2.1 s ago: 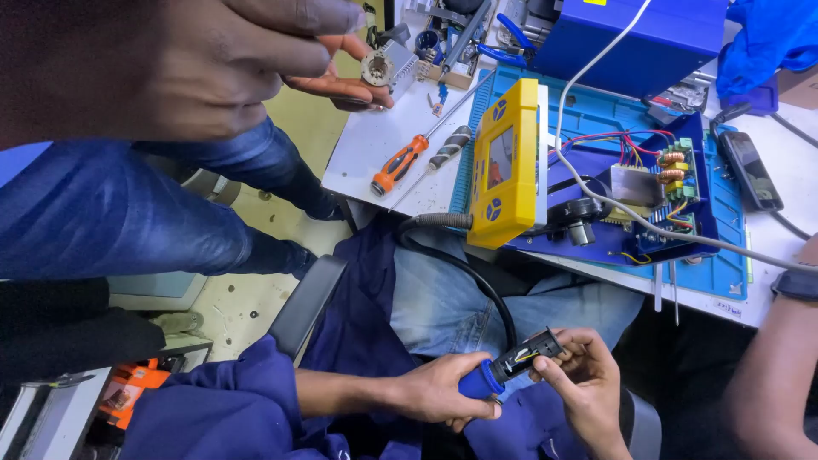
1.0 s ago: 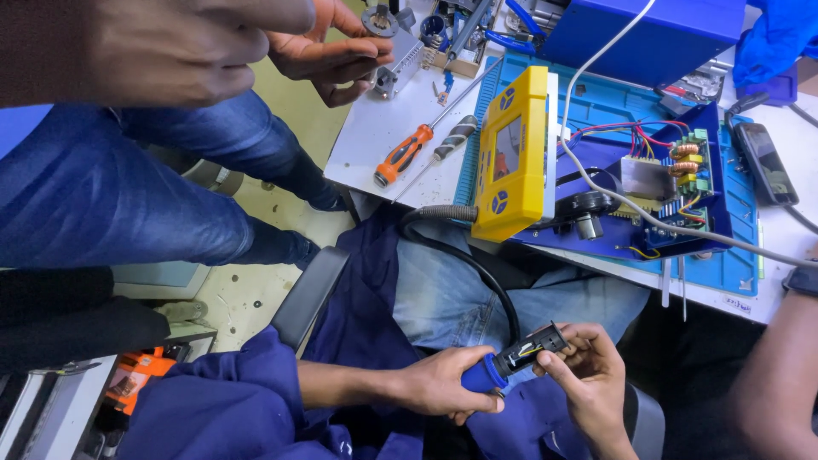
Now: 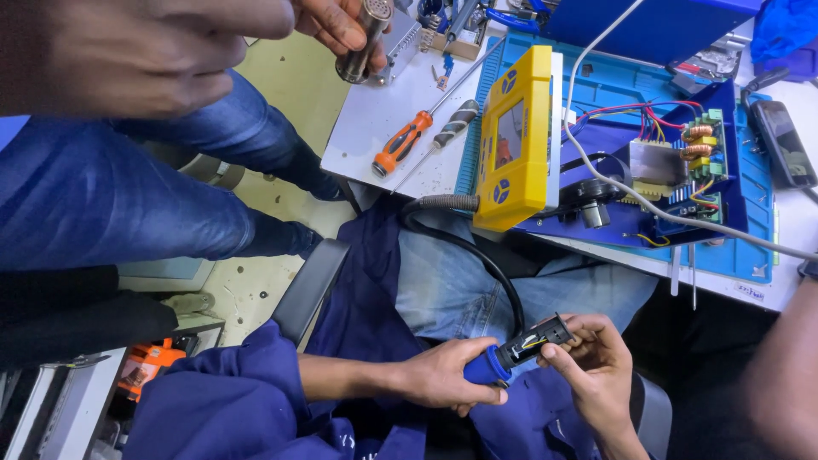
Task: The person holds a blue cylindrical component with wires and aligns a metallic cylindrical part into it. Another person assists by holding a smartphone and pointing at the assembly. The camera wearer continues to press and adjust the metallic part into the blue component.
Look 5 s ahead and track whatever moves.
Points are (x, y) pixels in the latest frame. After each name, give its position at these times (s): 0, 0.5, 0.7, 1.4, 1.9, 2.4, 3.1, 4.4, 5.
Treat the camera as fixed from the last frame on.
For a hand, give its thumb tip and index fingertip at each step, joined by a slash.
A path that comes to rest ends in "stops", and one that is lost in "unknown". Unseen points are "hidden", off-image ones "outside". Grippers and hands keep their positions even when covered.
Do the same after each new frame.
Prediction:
blue hot-air gun handle with wires: (496, 363) (495, 362) (495, 361) (496, 356) (516, 363) (555, 432) (588, 427) (492, 314) (445, 293)
left hand: (505, 401)/(498, 379) (504, 401)/(498, 379) (504, 400)/(497, 378) (516, 383)/(502, 366) (519, 389)/(524, 389) outside (553, 448)/(578, 423) (487, 279)/(505, 268) (448, 244)/(477, 241)
right hand: (544, 348)/(563, 333) (543, 348)/(562, 333) (543, 346)/(562, 332) (544, 347)/(566, 328) (575, 370)/(581, 332) (583, 358)/(580, 342) (569, 354)/(567, 341) (562, 355)/(557, 352) (556, 351)/(550, 349)

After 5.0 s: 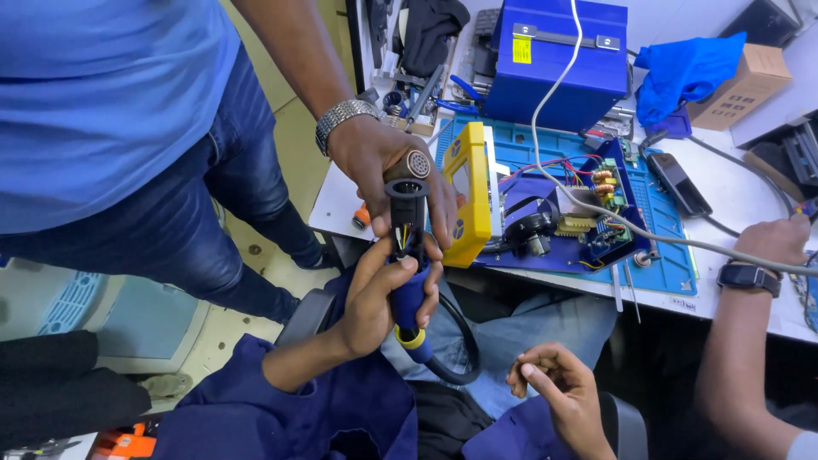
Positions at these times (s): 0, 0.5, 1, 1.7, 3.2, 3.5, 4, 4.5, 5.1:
blue hot-air gun handle with wires: (409, 281) (412, 203) (390, 237) stops
left hand: (414, 261)/(437, 259) (385, 218)/(396, 157) (463, 373)/(469, 346) (468, 428)/(447, 411) (459, 414)/(459, 402) stops

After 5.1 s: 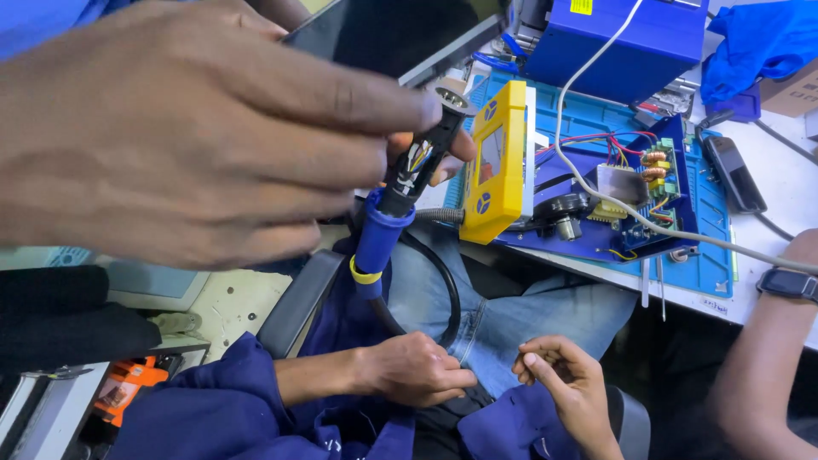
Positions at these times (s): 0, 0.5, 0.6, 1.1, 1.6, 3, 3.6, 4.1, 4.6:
left hand: (460, 395)/(462, 382) (462, 397)/(463, 384) (463, 397)/(465, 385) (462, 399)/(462, 386) (457, 392)/(462, 382) (470, 408)/(473, 396) (472, 412)/(475, 400) stops

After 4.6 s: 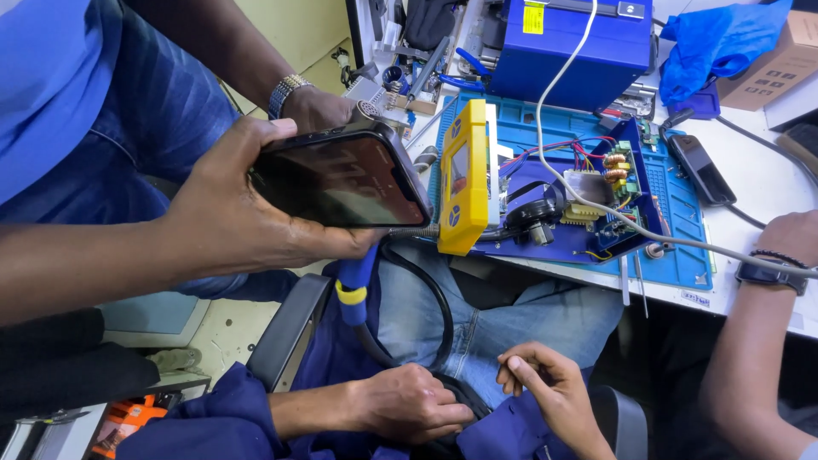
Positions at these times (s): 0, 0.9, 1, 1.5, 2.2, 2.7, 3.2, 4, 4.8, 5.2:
blue hot-air gun handle with wires: (358, 266) (358, 266) (358, 266) (345, 297) (306, 290) (323, 313) (323, 312) (399, 208) stops
left hand: (460, 427)/(462, 416) (275, 141)/(379, 208) (304, 179)/(353, 197) (276, 154)/(375, 223) (250, 199)/(304, 243) (292, 198)/(349, 243) (293, 180)/(353, 231) (397, 316)/(392, 298) stops
right hand: (511, 358)/(496, 364) (523, 362)/(508, 367) (526, 362)/(511, 367) (527, 370)/(512, 373) (491, 373)/(484, 348) (474, 193)/(473, 137) (491, 246)/(484, 211) (535, 409)/(528, 345) (544, 385)/(540, 343) (543, 386)/(537, 346)

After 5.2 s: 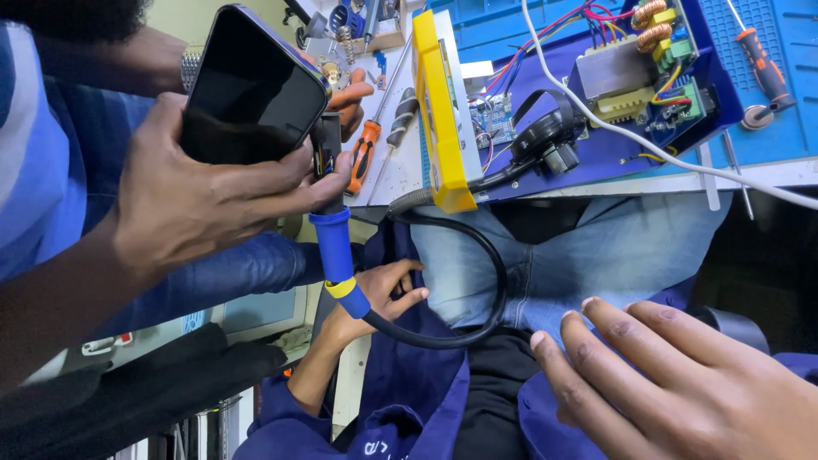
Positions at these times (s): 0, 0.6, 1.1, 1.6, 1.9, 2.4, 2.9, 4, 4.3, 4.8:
right hand: (553, 394)/(541, 340) (565, 392)/(539, 341) (563, 390)/(541, 340) (558, 389)/(539, 338) (558, 387)/(540, 337) (560, 390)/(540, 339) (566, 392)/(545, 341) (573, 391)/(547, 339) (565, 387)/(549, 340) (572, 397)/(551, 340)

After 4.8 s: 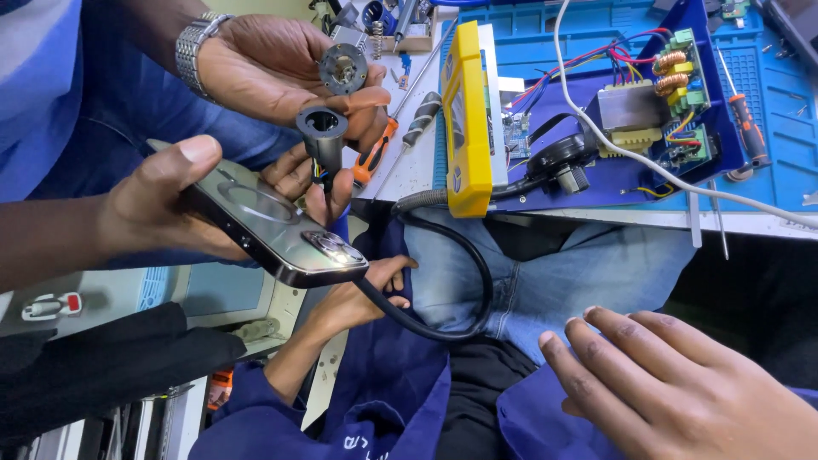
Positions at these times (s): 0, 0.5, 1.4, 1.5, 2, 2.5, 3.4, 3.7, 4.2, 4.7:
blue hot-air gun handle with wires: (326, 166) (326, 166) (326, 166) (326, 166) (326, 166) (326, 166) (323, 249) (320, 262) (350, 253) (388, 288)
metal cylindrical heating element: (343, 69) (343, 69) (343, 69) (343, 69) (343, 69) (343, 69) (343, 69) (540, 41) (648, 337) (637, 367)
left hand: (406, 308)/(415, 269) (408, 310)/(413, 275) (403, 311)/(413, 274) (404, 311)/(413, 273) (406, 309)/(414, 270) (263, 108)/(380, 168) (220, 138)/(342, 176) (214, 173)/(341, 191) (232, 170)/(361, 195) (378, 293)/(407, 279)
right hand: (563, 403)/(549, 347) (573, 397)/(550, 343) (572, 397)/(548, 344) (570, 394)/(546, 342) (568, 397)/(542, 339) (575, 397)/(541, 336) (478, 112)/(453, 74) (489, 95)/(473, 82) (593, 367)/(644, 319) (632, 409)/(625, 345)

